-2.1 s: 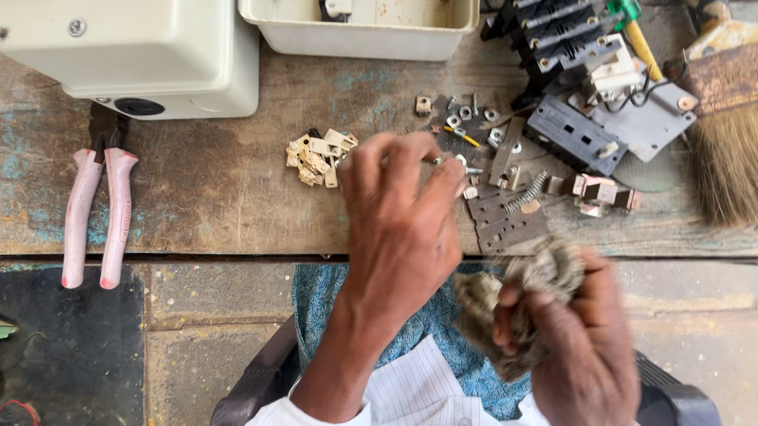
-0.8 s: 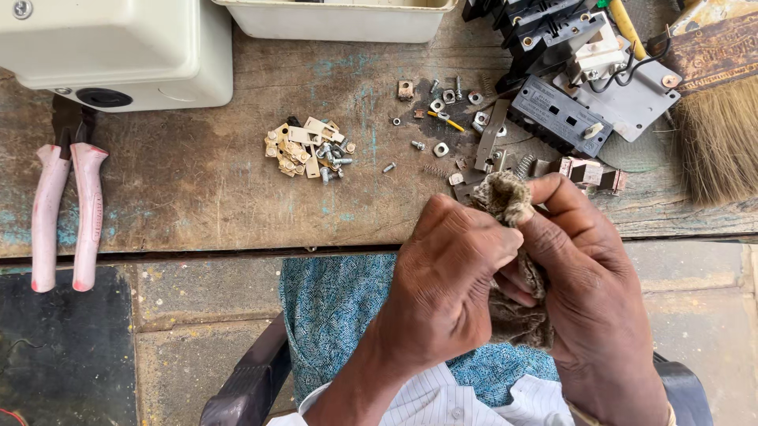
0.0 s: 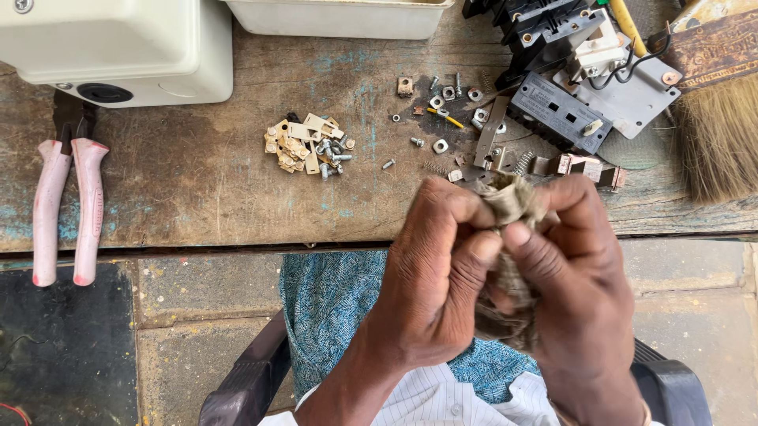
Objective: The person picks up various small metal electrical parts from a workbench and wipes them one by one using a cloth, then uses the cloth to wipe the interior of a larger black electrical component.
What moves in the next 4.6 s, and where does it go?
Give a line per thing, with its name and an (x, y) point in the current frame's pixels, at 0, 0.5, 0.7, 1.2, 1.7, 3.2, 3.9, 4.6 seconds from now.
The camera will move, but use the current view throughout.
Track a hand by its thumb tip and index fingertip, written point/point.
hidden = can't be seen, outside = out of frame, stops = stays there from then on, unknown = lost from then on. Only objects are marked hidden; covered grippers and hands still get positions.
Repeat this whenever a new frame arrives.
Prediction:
dirty grey-brown cloth: (509, 254) (495, 243) (487, 245) (507, 286) (469, 299) (462, 268) (549, 271) (550, 271)
flat grey metal strip with bracket: (490, 131) (490, 131) (490, 131) (490, 131) (490, 131) (490, 131) (490, 131) (498, 118)
small metal screw: hidden hidden hidden (496, 232) (458, 221) hidden hidden hidden
left hand: (492, 229)/(487, 233) (465, 216)/(474, 233) (476, 224)/(472, 239) (484, 247)/(487, 222) (452, 228)/(449, 229) (417, 227)/(430, 237) (444, 185)/(456, 159) (498, 163)/(473, 140)
right hand: (519, 228)/(526, 211) (499, 260)/(517, 240) (492, 253)/(513, 243) (530, 230)/(525, 220) (470, 258)/(478, 246) (494, 212)/(489, 209) (636, 217)/(636, 219) (624, 214)/(626, 214)

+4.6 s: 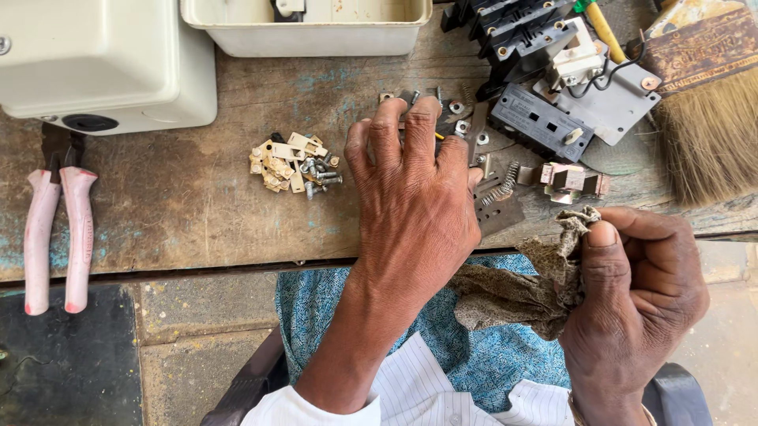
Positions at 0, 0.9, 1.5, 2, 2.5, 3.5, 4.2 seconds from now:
dirty grey-brown cloth: (533, 282) (526, 276) (506, 247) (461, 237) (437, 246) (439, 272) (453, 266)
flat grey metal strip with bracket: (476, 130) (479, 118) (467, 180) hidden hidden (402, 221) (412, 233)
left hand: (479, 175)/(453, 153) (464, 152)/(452, 146) (464, 189)/(467, 183) (441, 198)/(459, 179) (431, 196)/(458, 206) (377, 176)/(402, 200) (396, 191)/(424, 213)
right hand: (603, 224)/(606, 223) (590, 219)/(590, 216) (521, 196)/(528, 182) (463, 195)/(468, 177) (451, 206)/(455, 190) (446, 264)/(460, 260) (438, 254)/(448, 248)

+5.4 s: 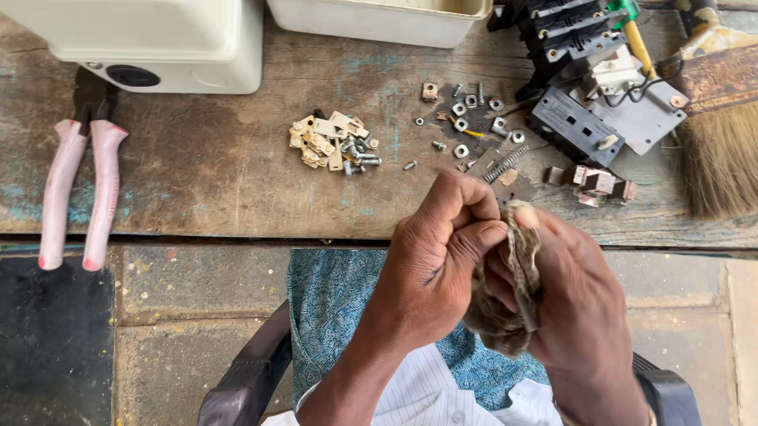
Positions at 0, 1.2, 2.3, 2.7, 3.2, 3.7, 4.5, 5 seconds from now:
dirty grey-brown cloth: (509, 284) (490, 322) (507, 288) (530, 273) (548, 283) (524, 251) (522, 248) (499, 278)
flat grey metal strip with bracket: hidden (504, 316) (508, 230) (518, 231) (503, 230) (505, 235) (504, 228) (485, 220)
left hand: (496, 219)/(481, 219) (504, 250)/(494, 253) (502, 238)/(508, 223) (508, 244)/(502, 212) (498, 246)/(495, 226) (493, 251)/(495, 231) (490, 242)/(494, 217) (476, 237)/(476, 213)
right hand: (541, 215)/(498, 237) (523, 261)/(495, 288) (540, 245)/(527, 249) (547, 256)/(543, 253) (606, 251)/(554, 247) (538, 196)/(546, 185) (528, 184)/(530, 186) (523, 242)/(507, 223)

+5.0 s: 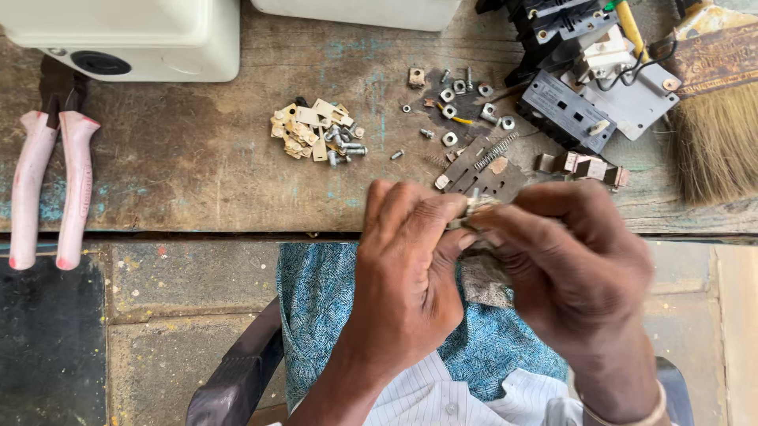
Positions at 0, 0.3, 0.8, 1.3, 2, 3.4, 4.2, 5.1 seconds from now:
dirty grey-brown cloth: (488, 270) (512, 263) (504, 291) (492, 293) (514, 283) (502, 305) (510, 308) (537, 300)
flat grey metal strip with bracket: (474, 211) (472, 216) (491, 245) (477, 232) (467, 244) (460, 248) hidden (299, 96)
left hand: (465, 228)/(465, 204) (467, 232)/(461, 212) (479, 247)/(470, 238) (469, 231)/(463, 230) (445, 227)/(462, 230) (473, 252)/(476, 219) (340, 93)/(340, 82) (444, 106)/(453, 87)
right hand: (513, 232)/(496, 213) (543, 206)/(536, 188) (503, 245)/(494, 233) (493, 261)/(503, 230) (539, 240)/(542, 227) (517, 239)/(509, 208) (545, 223)/(529, 207) (576, 225)/(555, 211)

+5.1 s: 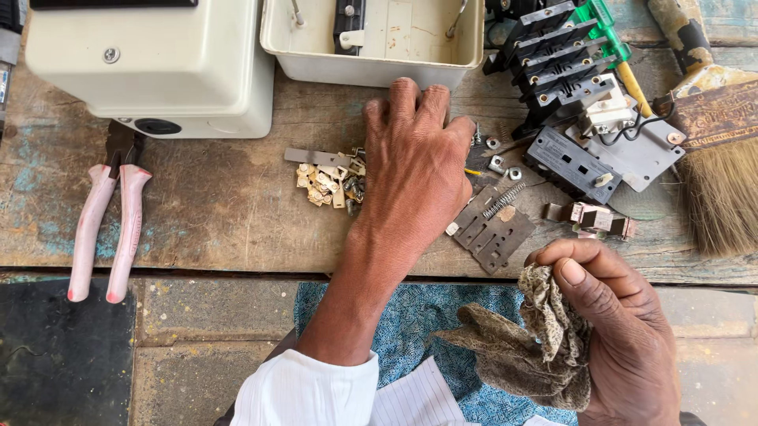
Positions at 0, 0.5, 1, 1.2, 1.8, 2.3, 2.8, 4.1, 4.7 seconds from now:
dirty grey-brown cloth: (535, 341) (543, 305) (513, 265) (527, 272) (501, 257) (498, 271) (503, 264) (482, 275) (467, 262)
small square metal nut: hidden hidden hidden (498, 215) (489, 213) hidden hidden hidden (456, 224)
left hand: (447, 158)/(454, 142) (476, 170)/(477, 171) (496, 219)/(494, 219) (491, 219)/(490, 223) (473, 215)/(478, 219) (473, 230)/(487, 239) (476, 231)/(484, 249) (459, 236)/(460, 231) (444, 232)/(449, 243)
right hand: (569, 269)/(551, 256) (583, 256)/(580, 220) (524, 219)/(515, 207) (575, 207)/(562, 198) (497, 220)/(496, 199) (487, 231)/(495, 222) (533, 225)/(516, 211) (481, 232)/(478, 221) (474, 228)/(479, 218)

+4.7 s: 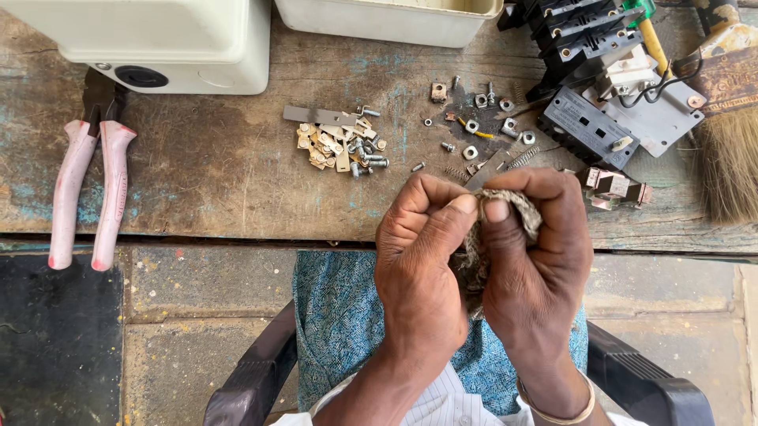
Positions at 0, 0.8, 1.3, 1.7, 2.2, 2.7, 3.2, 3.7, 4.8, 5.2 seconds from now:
dirty grey-brown cloth: (486, 237) (497, 288) (517, 287) (538, 283) (529, 221) (529, 206) (508, 214) (520, 239) (501, 242) (520, 242)
small square metal nut: (477, 195) hidden hidden hidden (373, 122) stops
small square metal nut: (471, 125) (471, 125) (471, 125) (490, 143) (519, 169) (509, 177) (499, 186) (490, 194) (496, 207) (498, 212)
left hand: (462, 204)/(466, 216) (415, 164)/(412, 174) (395, 120)/(393, 102) (457, 131)/(472, 114) (512, 179)/(507, 191) (499, 201)/(493, 216) (483, 197)/(480, 203) (484, 199)/(484, 195) (480, 201)/(475, 182) (490, 215)/(488, 215)
right hand: (495, 200)/(500, 189) (529, 224)/(511, 231) (573, 230)/(548, 223) (595, 226)/(593, 210) (525, 182)/(533, 164) (535, 188)/(532, 183) (505, 183)/(499, 179) (546, 175)/(529, 159) (495, 207)/(503, 187) (557, 191)/(550, 174)

